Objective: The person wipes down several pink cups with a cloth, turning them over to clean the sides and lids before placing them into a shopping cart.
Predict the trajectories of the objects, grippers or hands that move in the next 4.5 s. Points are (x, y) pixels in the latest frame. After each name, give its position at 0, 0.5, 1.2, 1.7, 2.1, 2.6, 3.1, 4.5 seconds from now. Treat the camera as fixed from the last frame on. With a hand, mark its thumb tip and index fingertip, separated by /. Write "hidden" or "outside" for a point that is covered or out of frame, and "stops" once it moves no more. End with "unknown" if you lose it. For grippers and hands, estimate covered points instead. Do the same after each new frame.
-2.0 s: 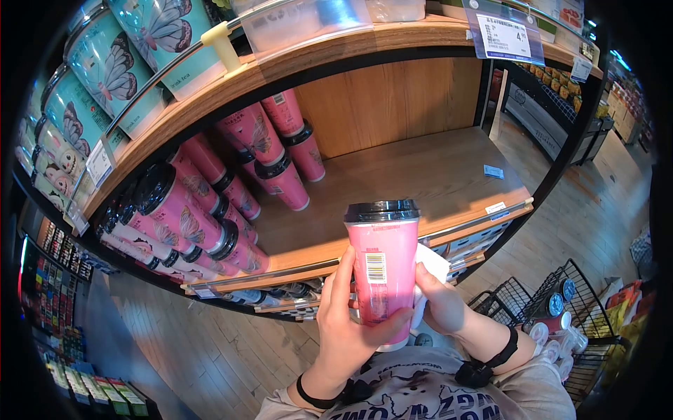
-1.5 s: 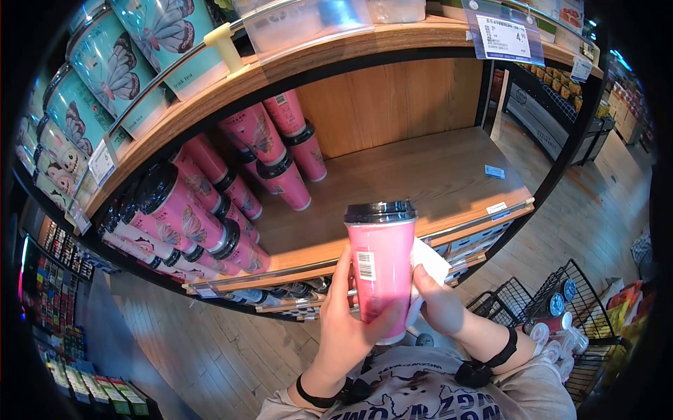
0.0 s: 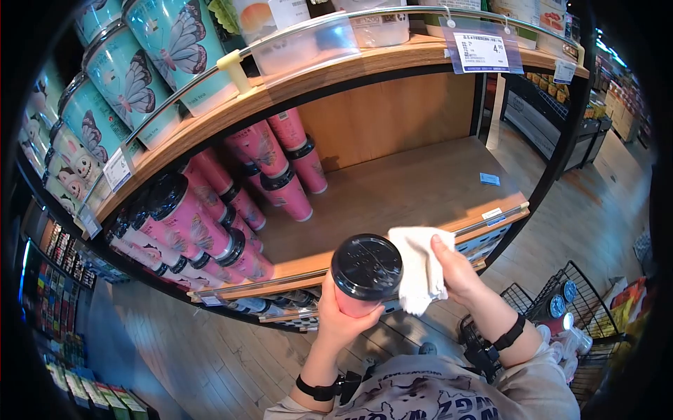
pink butterfly cup with black lid: (364, 278) (365, 290) (373, 294) (380, 312) (365, 287) (342, 247) (332, 259) (376, 264)
white cloth: (421, 266) (436, 255) (423, 274) (403, 264) (439, 217) (357, 292) (387, 289) (447, 219)
left hand: (381, 309)/(344, 263) (379, 325)/(366, 275) (369, 334)/(384, 281) (366, 337)/(382, 279) (335, 292)/(373, 277) (330, 258)/(366, 247) (309, 254)/(347, 244) (385, 292)/(357, 257)
right hand: (434, 236)/(413, 239) (441, 240)/(438, 239) (422, 265)/(405, 253) (425, 287)/(397, 266) (437, 244)/(429, 214) (381, 332)/(344, 315) (398, 316)/(371, 306) (444, 256)/(433, 215)

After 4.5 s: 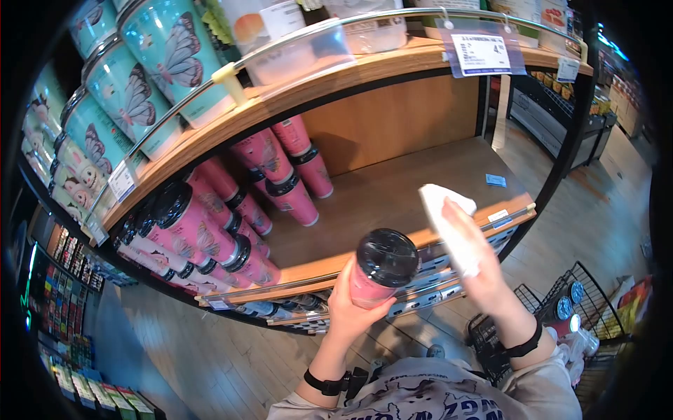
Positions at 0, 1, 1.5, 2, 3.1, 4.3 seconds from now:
pink butterfly cup with black lid: (380, 270) (387, 282) (335, 259) (336, 263) (440, 184) (458, 182)
white cloth: (450, 226) (420, 218) (390, 314) (381, 291) (457, 239) (406, 276)
left hand: (389, 298)/(361, 263) (358, 278)/(393, 266) (309, 257)/(351, 248) (309, 264)/(345, 251) (447, 217)/(428, 191) (217, 232)/(172, 245)
right hand: (447, 263)/(436, 222) (426, 253)/(418, 211) (419, 332)/(390, 322) (393, 321)/(359, 312) (461, 223)/(463, 198) (414, 266)/(407, 260)

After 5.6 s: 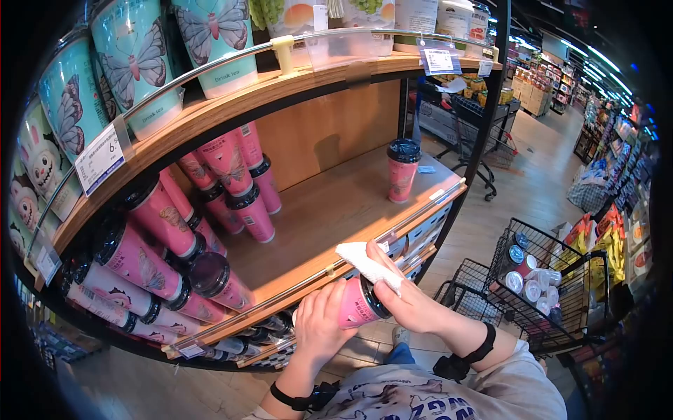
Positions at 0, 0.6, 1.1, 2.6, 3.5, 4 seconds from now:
white cloth: (368, 265) (394, 284) (492, 269) hidden (603, 289) (620, 268)
pink butterfly cup with black lid: (360, 301) (352, 313) (421, 293) hidden (614, 304) (630, 281)
cup with shiny blue top: hidden hidden hidden hidden (562, 294) (592, 267)
left hand: (353, 327)/(340, 281) (367, 339)/(358, 285) (442, 320)/(440, 286) unknown
right hand: (375, 291)/(368, 250) (429, 299)/(384, 293) (509, 267)/(485, 276) unknown

